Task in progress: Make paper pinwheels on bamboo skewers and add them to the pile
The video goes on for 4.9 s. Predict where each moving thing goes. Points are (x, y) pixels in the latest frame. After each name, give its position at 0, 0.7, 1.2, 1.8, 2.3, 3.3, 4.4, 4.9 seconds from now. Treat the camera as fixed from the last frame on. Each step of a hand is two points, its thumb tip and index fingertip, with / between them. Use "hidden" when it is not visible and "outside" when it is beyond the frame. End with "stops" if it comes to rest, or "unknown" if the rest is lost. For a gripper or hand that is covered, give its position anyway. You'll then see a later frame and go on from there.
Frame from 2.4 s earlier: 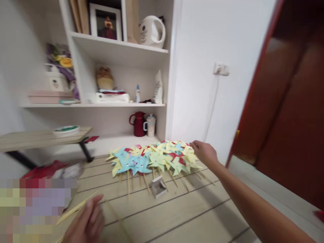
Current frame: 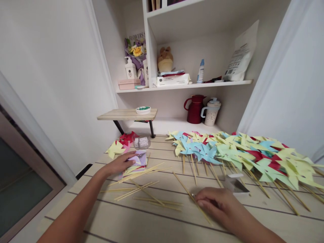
purple pinwheel paper: (138, 159) (136, 160) (134, 162) (134, 161) (127, 156) (227, 180) (191, 183) (186, 176)
left hand: (136, 161)/(138, 154) (136, 155)/(138, 157) (131, 175)/(136, 158) (129, 168)/(137, 161) (121, 154)/(126, 151) (185, 177)/(189, 164) (186, 171)/(189, 167) (184, 170)/(185, 163)
right hand: (197, 199)/(199, 210) (199, 206)/(201, 215) (198, 208)/(201, 219) (200, 207)/(202, 219) (202, 195)/(198, 200) (219, 176)/(211, 171) (189, 177)/(189, 172) (200, 166)/(198, 155)

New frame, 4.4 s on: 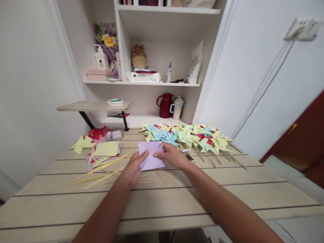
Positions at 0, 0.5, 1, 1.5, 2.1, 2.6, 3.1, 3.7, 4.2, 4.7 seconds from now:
purple pinwheel paper: (151, 155) (150, 153) (145, 148) (147, 147) (150, 149) (150, 150) (152, 152) (161, 144) (157, 148) (156, 148)
left hand: (151, 151)/(154, 149) (151, 152)/(152, 147) (142, 146)/(148, 142) (145, 147)/(150, 142) (150, 150)/(155, 147) (155, 155)/(155, 150) (153, 155)/(154, 157) (147, 147)/(144, 140) (152, 151)/(153, 153) (149, 150)/(149, 153)
right hand: (153, 156)/(154, 152) (162, 147)/(162, 139) (155, 158)/(150, 156) (155, 153)/(154, 156) (157, 153)/(157, 156) (155, 154)/(157, 158) (157, 154)/(161, 134) (160, 148)/(162, 147) (157, 152)/(157, 149) (159, 147)/(158, 145)

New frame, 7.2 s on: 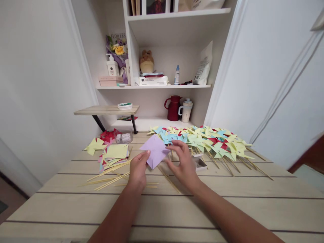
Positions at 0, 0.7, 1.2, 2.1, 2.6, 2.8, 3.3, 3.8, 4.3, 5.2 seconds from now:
purple pinwheel paper: (154, 151) (157, 149) (159, 150) (161, 152) (165, 158) (167, 158) (169, 153) (165, 157) (150, 152) (152, 153)
left hand: (152, 151)/(152, 152) (155, 153)/(155, 154) (158, 153)/(157, 154) (159, 155)/(158, 158) (161, 158)/(165, 158) (162, 158)/(164, 157) (168, 157)/(166, 153) (164, 156)/(162, 158) (149, 153)/(147, 154) (149, 154)/(147, 155)
right hand: (168, 159)/(166, 149) (161, 159)/(160, 161) (164, 156)/(165, 160) (166, 155)/(169, 141) (167, 158)/(164, 155) (168, 157)/(165, 157) (168, 154)/(168, 152) (165, 157)/(164, 155) (164, 165)/(159, 154) (168, 159)/(167, 147)

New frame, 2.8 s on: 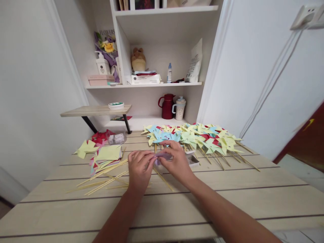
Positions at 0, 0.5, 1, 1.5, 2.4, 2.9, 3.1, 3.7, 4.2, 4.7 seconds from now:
purple pinwheel paper: (159, 157) (162, 152) (157, 156) (143, 153) (145, 153) (147, 156) (148, 154) (150, 154) (151, 154) (155, 157)
left hand: (155, 157)/(157, 156) (160, 156)/(159, 152) (156, 156)/(155, 157) (142, 153)/(140, 154) (142, 154)/(140, 155) (147, 155)/(146, 155) (148, 155)/(147, 156) (152, 155)/(150, 157) (152, 155)/(150, 157) (154, 158)/(154, 159)
right hand: (160, 156)/(158, 156) (161, 153)/(160, 152) (157, 156)/(157, 154) (157, 164)/(151, 154) (161, 158)/(159, 146) (152, 164)/(148, 163) (152, 162)/(151, 164) (155, 157)/(156, 162) (155, 157)/(157, 162) (157, 157)/(157, 143)

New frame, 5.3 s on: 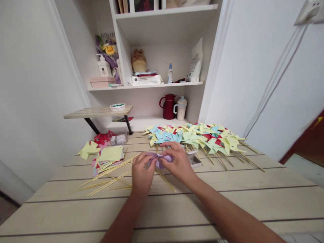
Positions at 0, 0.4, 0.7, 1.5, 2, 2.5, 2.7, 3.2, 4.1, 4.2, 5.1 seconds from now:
purple pinwheel paper: (158, 159) (168, 143) (171, 141) (165, 148) (163, 151) (152, 149) (148, 147) (154, 149) (157, 148) (157, 148) (160, 148)
left hand: (157, 159)/(158, 159) (150, 134)/(151, 136) (160, 143)/(165, 144) (164, 150)/(164, 149) (163, 151)/(163, 152) (152, 148)/(150, 148) (148, 146)/(147, 146) (155, 150)/(154, 149) (158, 150)/(157, 149) (158, 150)/(157, 149) (160, 149)/(160, 150)
right hand: (161, 158)/(161, 161) (170, 144)/(169, 144) (172, 142)/(172, 143) (165, 148)/(166, 149) (163, 151)/(166, 153) (167, 154)/(164, 144) (163, 158)/(157, 150) (158, 157)/(157, 158) (162, 151)/(164, 156) (162, 151)/(164, 156) (160, 154)/(160, 148)

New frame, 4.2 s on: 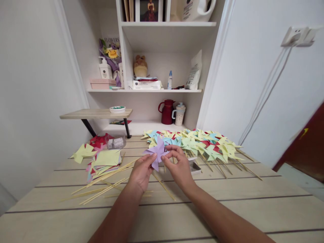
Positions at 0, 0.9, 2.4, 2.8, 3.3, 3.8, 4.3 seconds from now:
purple pinwheel paper: (157, 153) (161, 153) (163, 156) (164, 159) (157, 156) (154, 153) (150, 152)
left hand: (159, 155)/(157, 154) (161, 154)/(160, 155) (160, 159)/(162, 156) (160, 159)/(163, 159) (157, 158)/(157, 156) (154, 156)/(153, 155) (151, 154)/(150, 153)
right hand: (163, 156)/(165, 162) (161, 159)/(161, 153) (166, 158)/(165, 160) (166, 159)/(165, 161) (174, 151)/(171, 145) (167, 173)/(165, 175) (163, 180)/(161, 181)

